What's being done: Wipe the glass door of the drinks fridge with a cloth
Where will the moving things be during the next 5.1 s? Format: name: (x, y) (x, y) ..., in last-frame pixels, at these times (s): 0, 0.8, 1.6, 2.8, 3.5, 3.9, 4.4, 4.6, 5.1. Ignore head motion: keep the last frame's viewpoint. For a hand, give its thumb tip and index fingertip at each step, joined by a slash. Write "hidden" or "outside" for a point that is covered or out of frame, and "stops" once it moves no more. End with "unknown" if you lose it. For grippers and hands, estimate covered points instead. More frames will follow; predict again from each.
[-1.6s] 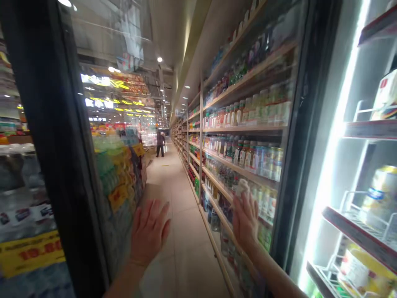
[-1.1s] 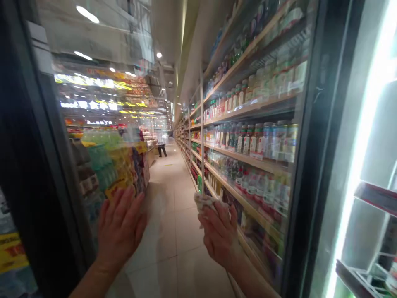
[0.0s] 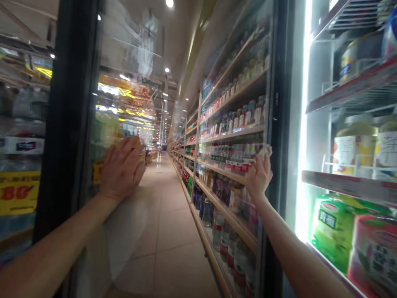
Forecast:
small white cloth: (265, 152) (234, 129) (98, 144) (172, 153) (128, 150) (112, 140) (131, 131) (208, 156) (164, 154)
left hand: (147, 165)/(143, 149) (134, 184)/(132, 163) (116, 158)/(103, 141) (180, 173)/(182, 154) (142, 157)/(125, 137) (139, 156)/(126, 135) (147, 141)/(134, 122) (208, 165)/(213, 150) (169, 174)/(171, 154)
right hand: (250, 170)/(252, 158) (213, 153)/(220, 135) (191, 189)/(189, 173) (207, 194)/(206, 179) stops

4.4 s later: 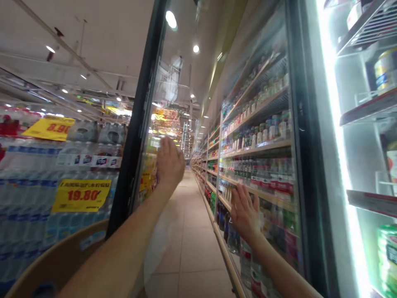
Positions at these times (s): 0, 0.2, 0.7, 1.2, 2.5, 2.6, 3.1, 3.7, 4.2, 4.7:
small white cloth: (174, 147) (233, 168) (196, 165) (162, 183) (169, 193) (198, 211) (206, 227) (176, 240) (179, 217) (180, 205)
left hand: (184, 155)/(175, 141) (234, 176)/(237, 163) (200, 182)/(201, 165) (173, 196)/(172, 178) (181, 201)/(171, 188) (198, 218)/(199, 201) (202, 238)/(208, 222) (179, 246)/(185, 230) (187, 232)/(187, 214) (184, 214)/(180, 197)

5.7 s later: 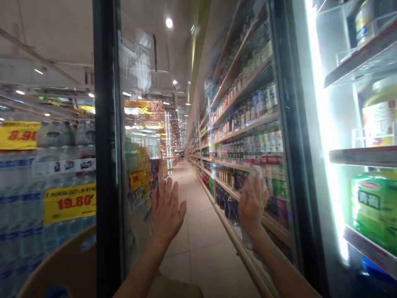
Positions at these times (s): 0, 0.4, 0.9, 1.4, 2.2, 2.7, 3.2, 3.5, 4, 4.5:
small white cloth: (258, 175) (281, 176) (257, 177) (240, 203) (282, 206) (254, 183) (230, 194) (279, 180) (256, 172) (236, 175)
left hand: (182, 199)/(176, 182) (183, 199)/(177, 182) (182, 198)/(177, 182) (181, 206)/(180, 191) (178, 219)/(177, 203) stops
right hand: (243, 193)/(246, 179) (267, 189)/(272, 176) (247, 197)/(250, 181) (234, 227)/(232, 210) (267, 222)/(272, 207) (243, 205)/(248, 190) (231, 215)/(226, 199) (263, 193)/(276, 180) (246, 189)/(254, 174) (237, 193)/(235, 177)

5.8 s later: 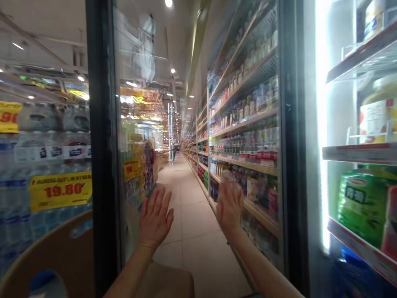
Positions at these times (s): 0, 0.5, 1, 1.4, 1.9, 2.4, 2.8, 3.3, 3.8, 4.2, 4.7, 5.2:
small white cloth: (227, 178) (218, 191) (211, 198) (239, 163) (210, 166) (262, 131) (233, 106) (227, 94) (175, 88) (126, 177) (196, 136) (210, 153)
left hand: (171, 208)/(171, 194) (171, 208)/(171, 194) (171, 207)/(171, 193) (168, 195)/(165, 180) (157, 180)/(149, 162) (156, 173)/(151, 155) (156, 147)/(148, 129) (150, 145)/(145, 130) (107, 139)/(113, 121) (95, 131)/(99, 114) (145, 169)/(141, 149) (171, 188)/(166, 168)
right hand: (222, 202)/(221, 185) (222, 210)/(217, 194) (218, 216)/(210, 203) (239, 180)/(238, 165) (218, 177)/(209, 165) (251, 146)/(254, 130) (233, 125)/(230, 109) (219, 112)/(220, 96) (171, 104)/(166, 84) (141, 182)/(122, 179) (197, 164)/(188, 149) (205, 185)/(200, 167)

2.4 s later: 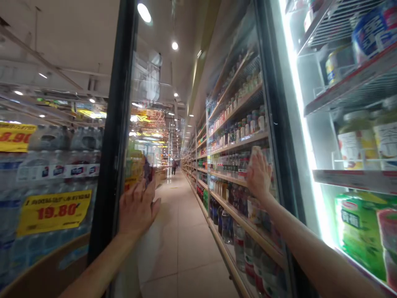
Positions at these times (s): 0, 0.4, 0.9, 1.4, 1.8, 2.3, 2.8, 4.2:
small white cloth: (256, 154) (229, 132) (223, 123) (179, 119) (130, 200) (196, 159) (209, 175) (240, 186)
left hand: (157, 195)/(154, 178) (159, 170)/(153, 153) (154, 168)/(150, 154) (117, 164)/(123, 147) (110, 159)/(113, 143) (148, 191)/(145, 172) (171, 211)/(168, 190) (171, 208)/(168, 190)
right hand: (248, 168)/(250, 153) (230, 149)/(227, 135) (216, 138)/(217, 124) (175, 131)/(172, 116) (143, 205)/(126, 202) (197, 186)/(189, 171) (205, 207)/(200, 189) (238, 205)/(235, 190)

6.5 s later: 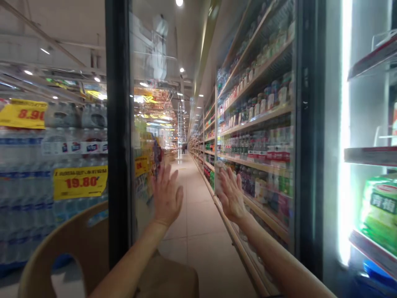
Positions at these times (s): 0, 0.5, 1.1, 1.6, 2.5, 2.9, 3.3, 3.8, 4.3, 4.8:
small white cloth: (220, 172) (219, 187) (209, 216) (162, 193) (150, 178) (149, 168) (164, 169) (177, 164) (196, 159) (205, 160)
left hand: (183, 189)/(183, 172) (215, 201)/(218, 194) (206, 233)/(213, 217) (175, 206)/(171, 191) (163, 190)/(154, 174) (163, 178)/(150, 162) (175, 180)/(166, 162) (183, 172)/(176, 155) (194, 171)/(195, 153) (199, 170)/(203, 155)
right hand: (221, 194)/(221, 176) (245, 183)/(250, 167) (243, 182)/(243, 167) (241, 182)/(243, 166) stops

